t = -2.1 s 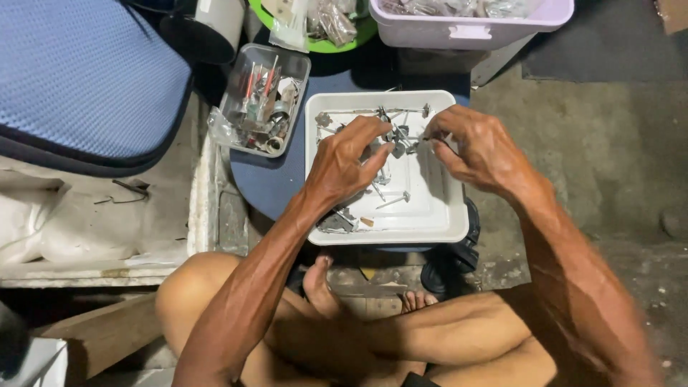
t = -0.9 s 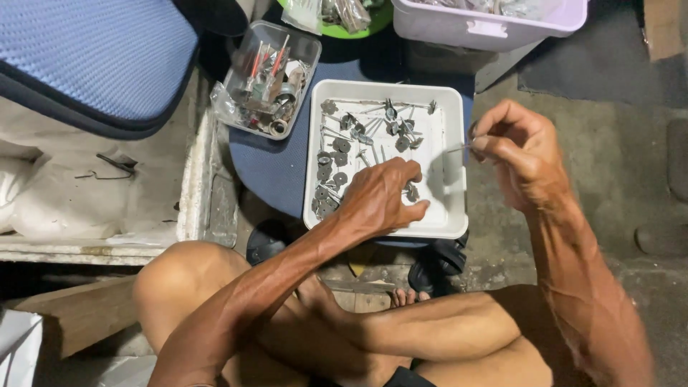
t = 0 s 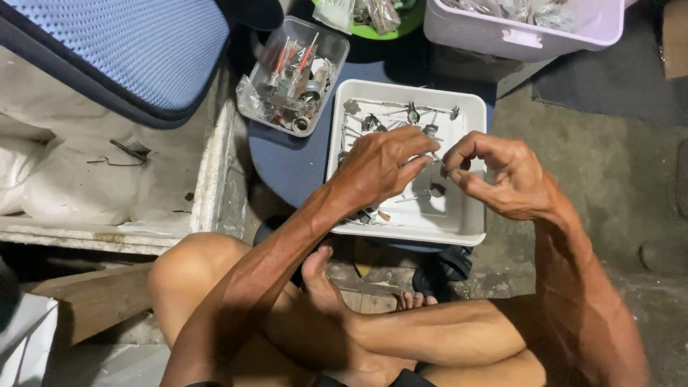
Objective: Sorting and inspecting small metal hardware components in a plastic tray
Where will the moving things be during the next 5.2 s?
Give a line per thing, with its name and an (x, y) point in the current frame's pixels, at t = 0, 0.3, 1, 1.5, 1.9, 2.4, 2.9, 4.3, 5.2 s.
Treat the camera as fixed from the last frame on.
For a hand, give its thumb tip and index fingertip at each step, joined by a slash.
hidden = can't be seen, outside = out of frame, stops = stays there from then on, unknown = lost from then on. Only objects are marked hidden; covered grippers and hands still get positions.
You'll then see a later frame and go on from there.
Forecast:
metal roofing nail with washer: (441, 166) (450, 151) (455, 162) (426, 148) (423, 160) (423, 160) hidden hidden hidden
metal roofing nail with washer: hidden hidden hidden hidden hidden hidden (431, 147) (426, 152) (427, 175)
left hand: (425, 155)/(435, 148) (427, 151)/(429, 153) (434, 186)/(428, 190) (418, 154)/(415, 163) (411, 149)/(414, 154) (409, 146)/(416, 136) (420, 154)/(423, 146) (425, 160)/(429, 148) (396, 151)/(401, 140)
right hand: (445, 177)/(443, 169) (446, 156)/(447, 138) (460, 150)/(463, 145) (445, 155)/(442, 151) (439, 156)/(438, 153) (439, 160)/(434, 152) (439, 157)/(436, 141) (422, 161)/(435, 153) (438, 160)/(438, 141)

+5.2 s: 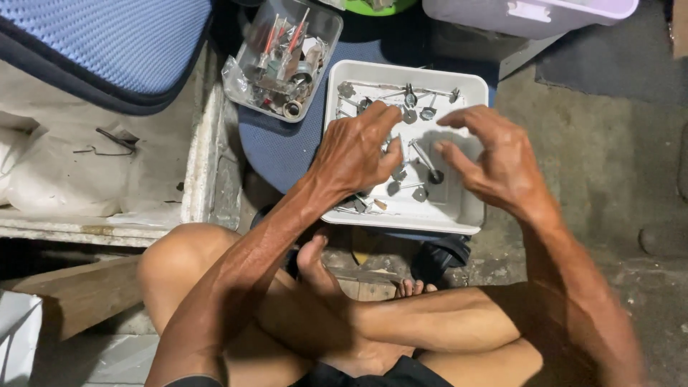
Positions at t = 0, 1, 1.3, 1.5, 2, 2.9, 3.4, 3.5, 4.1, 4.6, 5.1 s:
metal roofing nail with washer: (428, 112) (422, 132) (426, 129) (430, 124) (415, 146) (393, 169) (393, 169) (393, 169) hidden hidden hidden
metal roofing nail with washer: (410, 98) (410, 98) (410, 98) (410, 98) (410, 98) (410, 98) (408, 96) (418, 106) (463, 144) (453, 154) (438, 158)
left hand: (393, 136)/(399, 124) (409, 139)/(419, 122) (416, 142)/(421, 120) (412, 138)/(417, 119) (415, 152)/(426, 137) (386, 135)/(386, 143) (381, 101)/(381, 108) (385, 106)/(391, 102) (437, 143)/(444, 147) (450, 170)/(455, 151) (464, 48)/(453, 46)
right hand: (436, 144)/(437, 124) (438, 132)/(433, 125) (436, 132)/(440, 124) (448, 125)/(445, 114) (431, 146)/(428, 146) (434, 141)/(429, 132) (419, 109)/(418, 93) (428, 111)/(424, 95) (469, 149)/(474, 128) (457, 160)/(457, 152) (461, 154)/(460, 133)

